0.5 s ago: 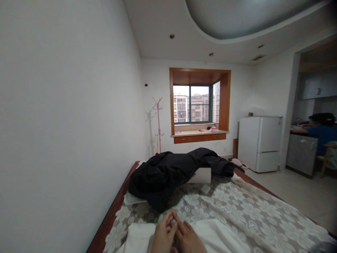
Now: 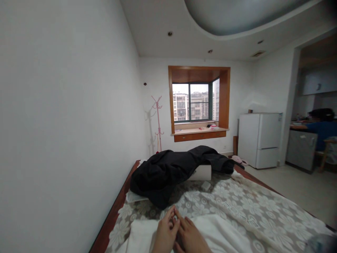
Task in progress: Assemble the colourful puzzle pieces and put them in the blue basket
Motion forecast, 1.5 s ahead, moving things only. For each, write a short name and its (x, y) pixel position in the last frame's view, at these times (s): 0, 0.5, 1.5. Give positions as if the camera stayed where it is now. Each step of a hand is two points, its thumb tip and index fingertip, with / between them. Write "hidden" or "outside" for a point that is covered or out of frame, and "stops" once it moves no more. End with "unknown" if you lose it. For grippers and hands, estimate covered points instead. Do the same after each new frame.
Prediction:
left hand: (180, 219)/(175, 207) (178, 219)/(179, 208) (179, 221)/(183, 212)

